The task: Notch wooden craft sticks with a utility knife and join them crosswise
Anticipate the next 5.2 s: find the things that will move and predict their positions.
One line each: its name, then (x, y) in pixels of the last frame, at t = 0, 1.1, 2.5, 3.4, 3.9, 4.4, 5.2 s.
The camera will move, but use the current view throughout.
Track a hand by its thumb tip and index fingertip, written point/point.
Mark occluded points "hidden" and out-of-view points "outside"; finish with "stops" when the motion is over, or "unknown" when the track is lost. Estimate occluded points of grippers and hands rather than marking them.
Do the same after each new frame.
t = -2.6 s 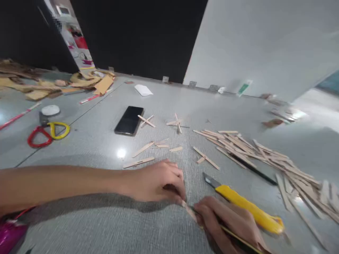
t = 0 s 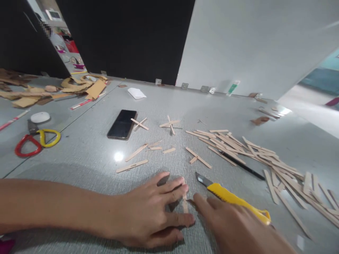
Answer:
slim metal utility knife: (192, 202) (194, 200) (197, 212) (191, 201) hidden hidden hidden
left hand: (182, 239)/(194, 218) (181, 238)/(196, 219) (179, 234)/(192, 220) (181, 237)/(194, 219) (179, 246)/(196, 219) (177, 231)/(197, 221) (176, 231)/(198, 220)
right hand: (202, 218)/(196, 218) (197, 197)/(201, 208) (203, 212)/(196, 220) (213, 213)/(197, 213) (213, 215)/(197, 217) (202, 199)/(197, 212) (211, 209)/(197, 215)

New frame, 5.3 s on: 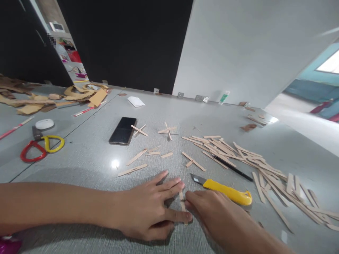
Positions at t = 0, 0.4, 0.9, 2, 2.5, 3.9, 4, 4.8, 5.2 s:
slim metal utility knife: hidden (189, 197) hidden (229, 218) (226, 220) (227, 222) (227, 218) (225, 216) (215, 193)
left hand: (173, 229)/(191, 218) (174, 228)/(193, 218) (175, 230)/(194, 217) outside/(197, 211) outside/(196, 213) (174, 243)/(194, 211) (173, 243)/(195, 211) (173, 244)/(194, 214) (176, 242)/(194, 213)
right hand: (200, 209)/(190, 216) (209, 207)/(197, 215) (204, 196)/(195, 197) (190, 190)/(202, 213) (189, 190)/(199, 212) (189, 194)/(197, 215) (188, 191)/(198, 214) (181, 197)/(191, 213) (182, 183)/(193, 204)

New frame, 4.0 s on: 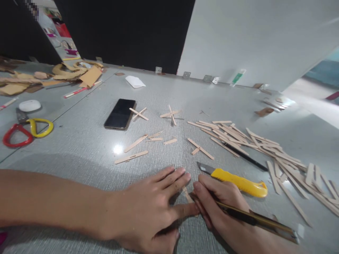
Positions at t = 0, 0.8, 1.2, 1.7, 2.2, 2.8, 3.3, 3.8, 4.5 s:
wooden craft stick: (188, 195) (188, 197) (188, 197) (188, 197) (187, 196) (188, 196) (187, 197) (188, 197) (186, 216)
slim metal utility knife: (245, 217) (243, 214) (231, 187) (239, 201) (244, 216) (221, 178) (236, 193) (226, 180) (225, 204)
left hand: (177, 237)/(203, 204) (177, 237)/(202, 207) (181, 237)/(203, 206) (182, 237)/(202, 208) (178, 238)/(199, 208) (178, 237)/(203, 208) (176, 238)/(203, 209) (175, 237)/(204, 209) (180, 197)/(188, 197)
right hand: (196, 183)/(207, 208) (187, 188)/(198, 206) (189, 174)/(202, 197) (186, 181)/(200, 203) (193, 207)/(199, 213) (192, 166)/(195, 195) (191, 186)/(196, 203) (187, 177)/(197, 199) (206, 180)/(191, 177)

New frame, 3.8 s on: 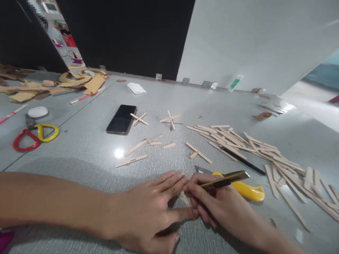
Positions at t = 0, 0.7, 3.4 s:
wooden craft stick: (185, 200) (183, 218) (216, 226)
slim metal utility knife: (220, 183) (217, 205) (196, 181)
left hand: (173, 240)/(201, 211) (178, 199)/(185, 200) (194, 215)/(186, 219)
right hand: (184, 179)/(194, 202) (202, 183)/(189, 180) (243, 177)/(226, 179)

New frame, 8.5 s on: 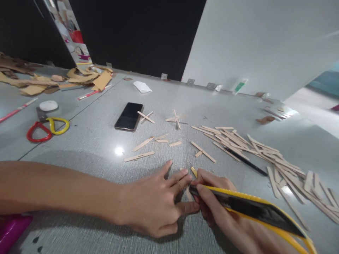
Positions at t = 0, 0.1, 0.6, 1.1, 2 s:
wooden craft stick: (189, 194) (190, 194) (189, 195) (189, 195) (184, 201)
large yellow utility knife: (249, 210) (250, 211) (252, 216) (244, 183) (224, 207)
left hand: (182, 223)/(200, 202) (181, 223)/(200, 203) (177, 223)/(201, 206) (178, 221)/(201, 205) (180, 191)/(183, 196)
right hand: (198, 183)/(192, 190) (198, 184)/(191, 187) (194, 186)/(194, 193) (191, 176)/(196, 197) (220, 179)/(203, 167)

